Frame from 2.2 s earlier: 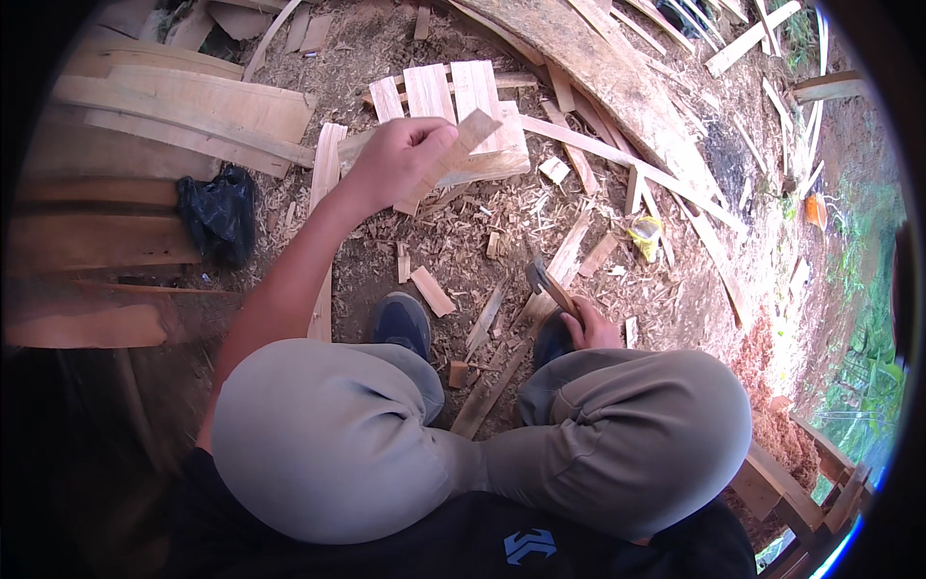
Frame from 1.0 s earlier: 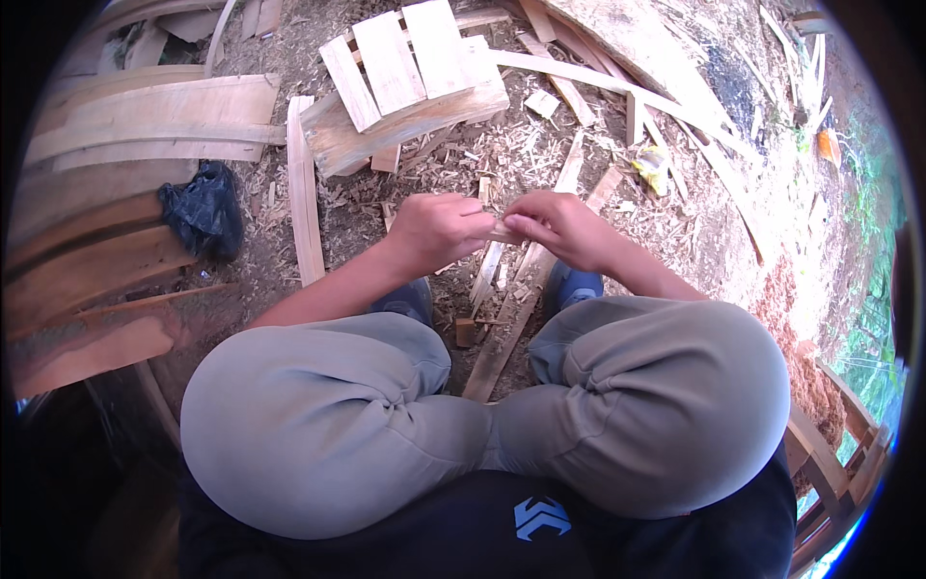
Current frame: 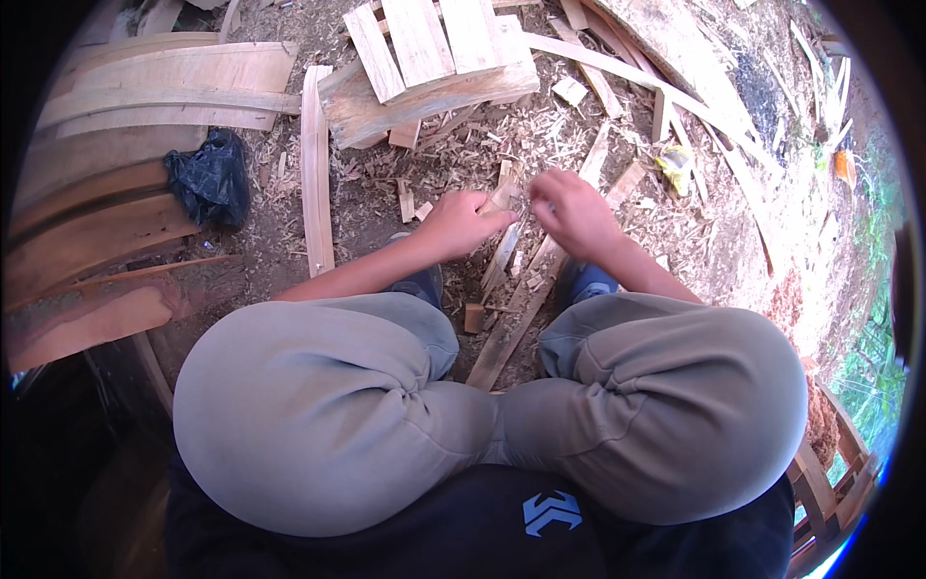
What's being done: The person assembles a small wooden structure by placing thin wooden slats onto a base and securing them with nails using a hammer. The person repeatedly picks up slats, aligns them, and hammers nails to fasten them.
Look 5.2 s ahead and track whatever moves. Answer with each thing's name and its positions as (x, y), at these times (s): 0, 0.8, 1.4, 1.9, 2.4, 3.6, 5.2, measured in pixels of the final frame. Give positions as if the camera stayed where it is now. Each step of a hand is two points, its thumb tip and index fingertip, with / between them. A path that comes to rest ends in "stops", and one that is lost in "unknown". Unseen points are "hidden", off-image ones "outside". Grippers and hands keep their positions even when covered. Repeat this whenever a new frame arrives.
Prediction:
claw hammer with wooden handle: hidden (593, 180) (504, 217) (456, 221) (453, 226) (416, 246) (441, 179)
short brown wooden slat: (501, 195) (459, 209) (428, 215) (423, 208) (422, 207) hidden hidden
small pinkish wood offcut: (425, 213) (446, 240) stops
left hand: (515, 219)/(486, 226) (456, 213)/(447, 218) (430, 220)/(409, 222) (433, 219)/(406, 214) (435, 219)/(403, 215) (435, 229)/(415, 206) (439, 231)/(416, 215)
right hand: (538, 205)/(541, 197) (606, 215)/(617, 196) (482, 219)/(499, 209) (449, 244)/(457, 220) (442, 240)/(454, 219) (476, 253)/(444, 255) (427, 163)/(425, 175)

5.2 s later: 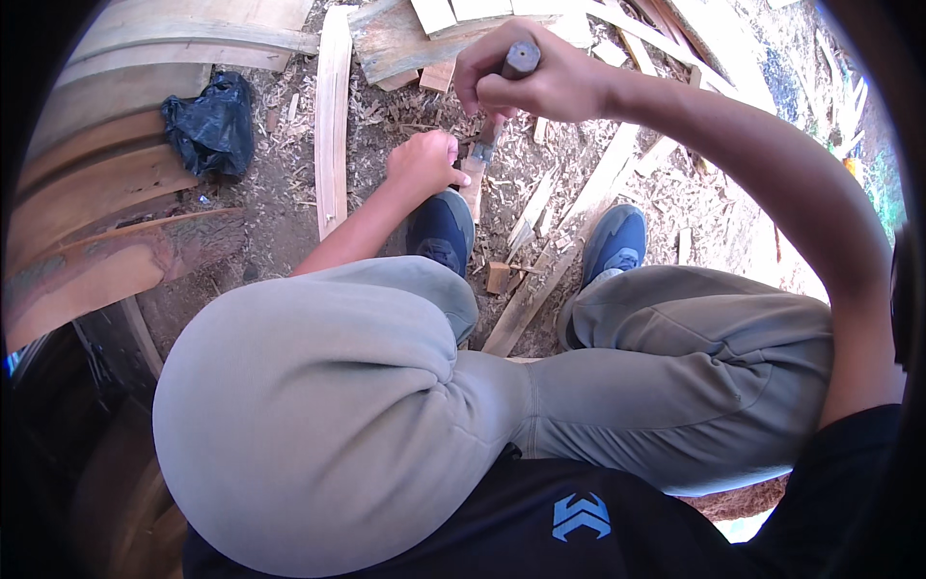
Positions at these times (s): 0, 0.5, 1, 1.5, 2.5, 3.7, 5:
claw hammer with wooden handle: (496, 116) (491, 101) (505, 71) (533, 82) (467, 144) (514, 93) (483, 193)
left hand: (464, 183)/(440, 165) (464, 181)/(445, 165) (466, 176)/(454, 161) (477, 171)/(463, 162) (471, 168)/(454, 147) (478, 173)/(470, 149) (486, 146)/(464, 143)
right hand: (483, 96)/(477, 111) (485, 63)/(476, 80) (504, 18)/(483, 29) (550, 41)/(552, 50) (437, 115)/(445, 99) outside/(516, 15) (475, 300)/(462, 287)

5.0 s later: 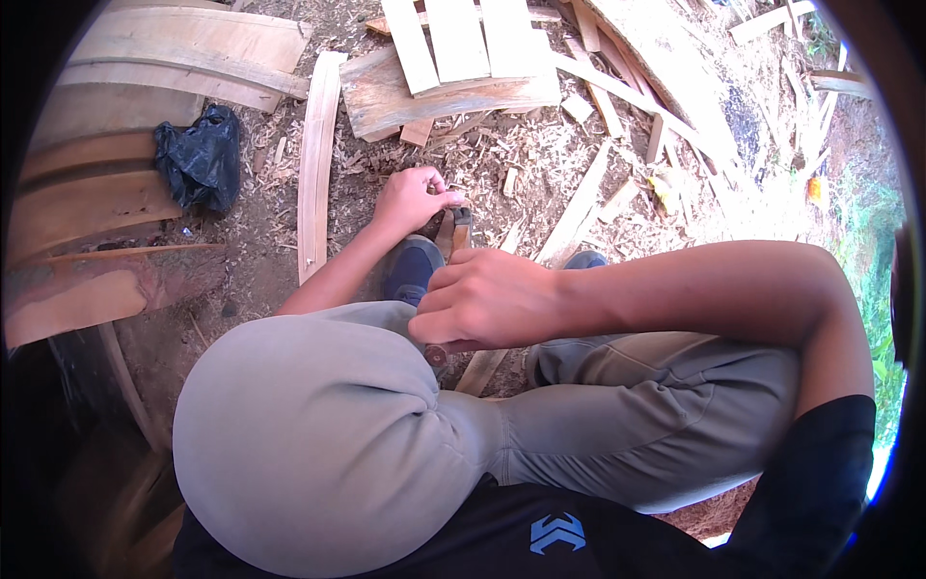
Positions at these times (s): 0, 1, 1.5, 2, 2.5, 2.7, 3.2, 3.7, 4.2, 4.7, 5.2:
claw hammer with wooden handle: (459, 246) (491, 292) (526, 309) (571, 202) (569, 198) (571, 198) (572, 196) (548, 247) (586, 218) stops
short brown wooden slat: hidden hidden (430, 206) hidden hidden hidden hidden (445, 208) (413, 162) stops
left hand: (460, 198)/(439, 194) (453, 224)/(466, 215) (442, 181)/(444, 192) (462, 191)/(466, 199) (458, 192)/(468, 199) (451, 188)/(452, 201) (454, 209)/(429, 204) (452, 225)/(431, 203) (451, 204)/(446, 194) (462, 212)/(457, 203) (463, 211)/(460, 203)
right hand: (451, 344)/(439, 333) (526, 375)/(521, 368) (539, 350)/(555, 338) (557, 219)/(592, 200) (548, 205)/(580, 195) (547, 204)/(578, 196) (549, 206)/(577, 201) (534, 270)/(551, 264) (564, 249)/(544, 207) (598, 129)/(610, 115) (625, 120)/(621, 128)

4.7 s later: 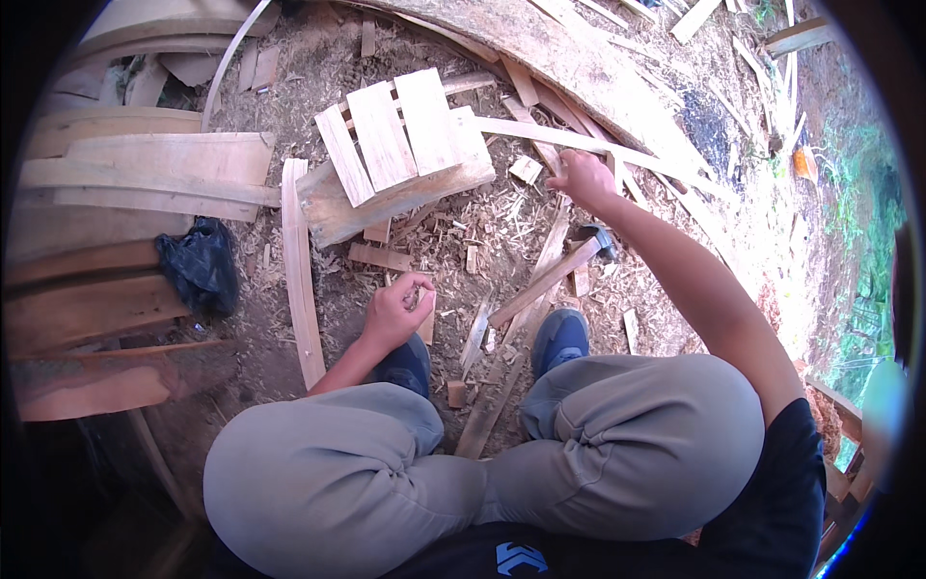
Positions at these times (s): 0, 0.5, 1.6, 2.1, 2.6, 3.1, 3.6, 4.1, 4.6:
thin pale wooden slat: (538, 142) (545, 162) (565, 266) (577, 236) (577, 170) stops
left hand: (431, 296)/(426, 288) (431, 295)/(428, 288) (394, 308)/(392, 301) (388, 306)/(389, 297) (395, 312)/(393, 306) (394, 314)/(402, 317) (392, 312)/(407, 309) (397, 308)/(413, 304) (406, 313)/(412, 310)
right hand: (555, 182)/(564, 164) (572, 171)/(570, 180) (576, 308)/(578, 290) (574, 276)/(573, 257) (545, 248)/(565, 220) (531, 344)/(529, 313) (532, 342)/(528, 321) (578, 383)/(573, 366) (715, 184)/(706, 176)

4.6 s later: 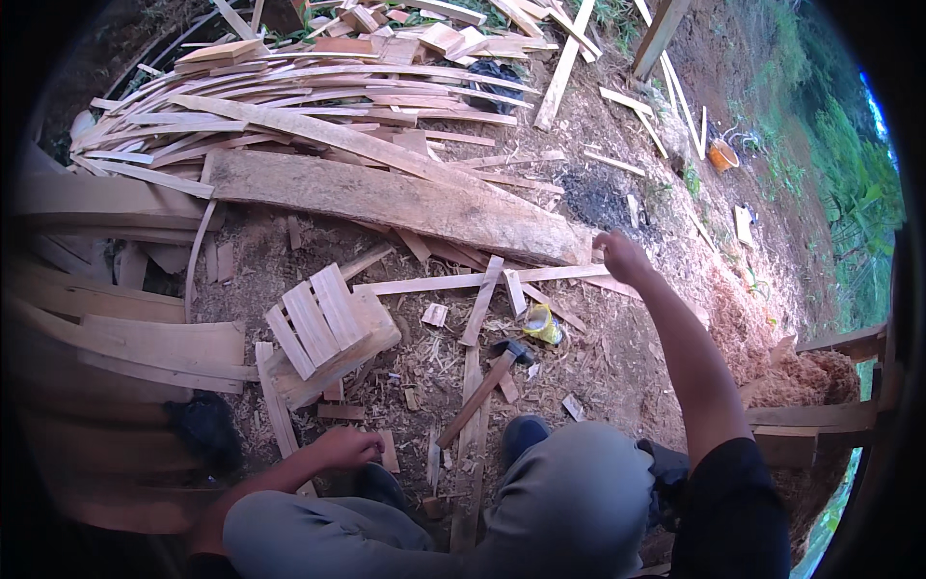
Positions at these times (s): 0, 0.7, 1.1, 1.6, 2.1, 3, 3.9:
long weathered wooden strip: (615, 162) (615, 162) (615, 164) (611, 170) (604, 183) hidden (416, 379)
left hand: (374, 452)/(380, 449) (378, 482)/(378, 484) (362, 498)/(363, 501) (362, 488)/(361, 492) (362, 484)/(360, 486) (387, 444)/(383, 437) (420, 408)/(399, 404)
right hand: (607, 250)/(598, 247) (599, 169)/(594, 167) (593, 163)/(586, 150) (600, 179)/(592, 171) (586, 178)/(575, 171) (513, 159)/(519, 151) (465, 330)/(459, 304)

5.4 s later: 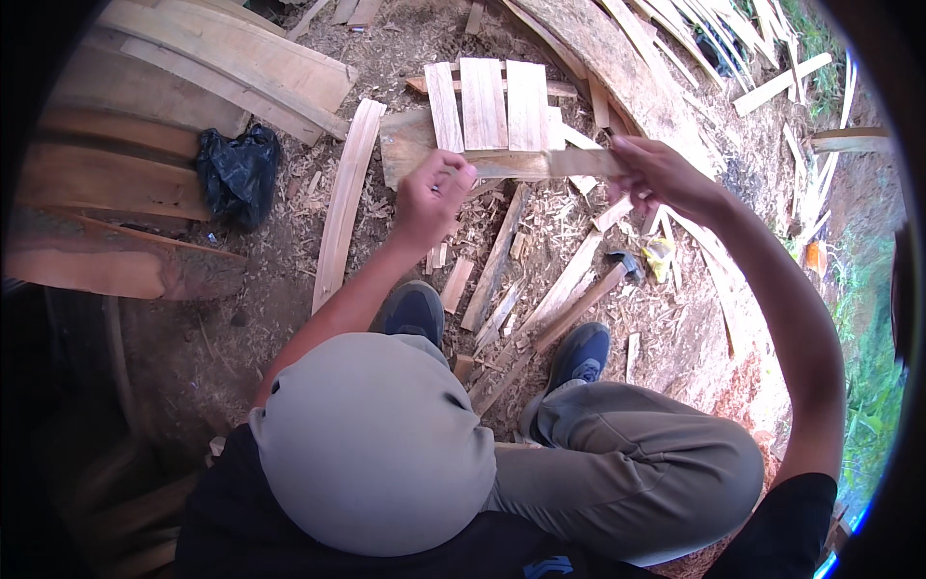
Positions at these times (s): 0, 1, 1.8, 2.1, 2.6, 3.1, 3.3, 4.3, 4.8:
short tan wooden strip: (557, 164) (488, 138) (525, 226) (526, 241) (522, 244) (534, 229) (529, 219) (526, 283) (528, 267)
left hand: (472, 170)/(465, 174) (466, 141)/(468, 125) (500, 222)/(503, 217) (505, 235)/(508, 240) (503, 231)/(507, 243) (497, 229)/(497, 248) (500, 236)/(499, 246) (511, 280)/(502, 281) (504, 263)/(498, 265)
right hand: (616, 138)/(609, 169) (512, 150)/(507, 124) (547, 230)/(532, 214) (539, 241)/(529, 238) (537, 245)/(524, 250) (543, 225)/(527, 252) (544, 218)/(531, 238) (530, 296)/(525, 284) (531, 281)/(521, 269)

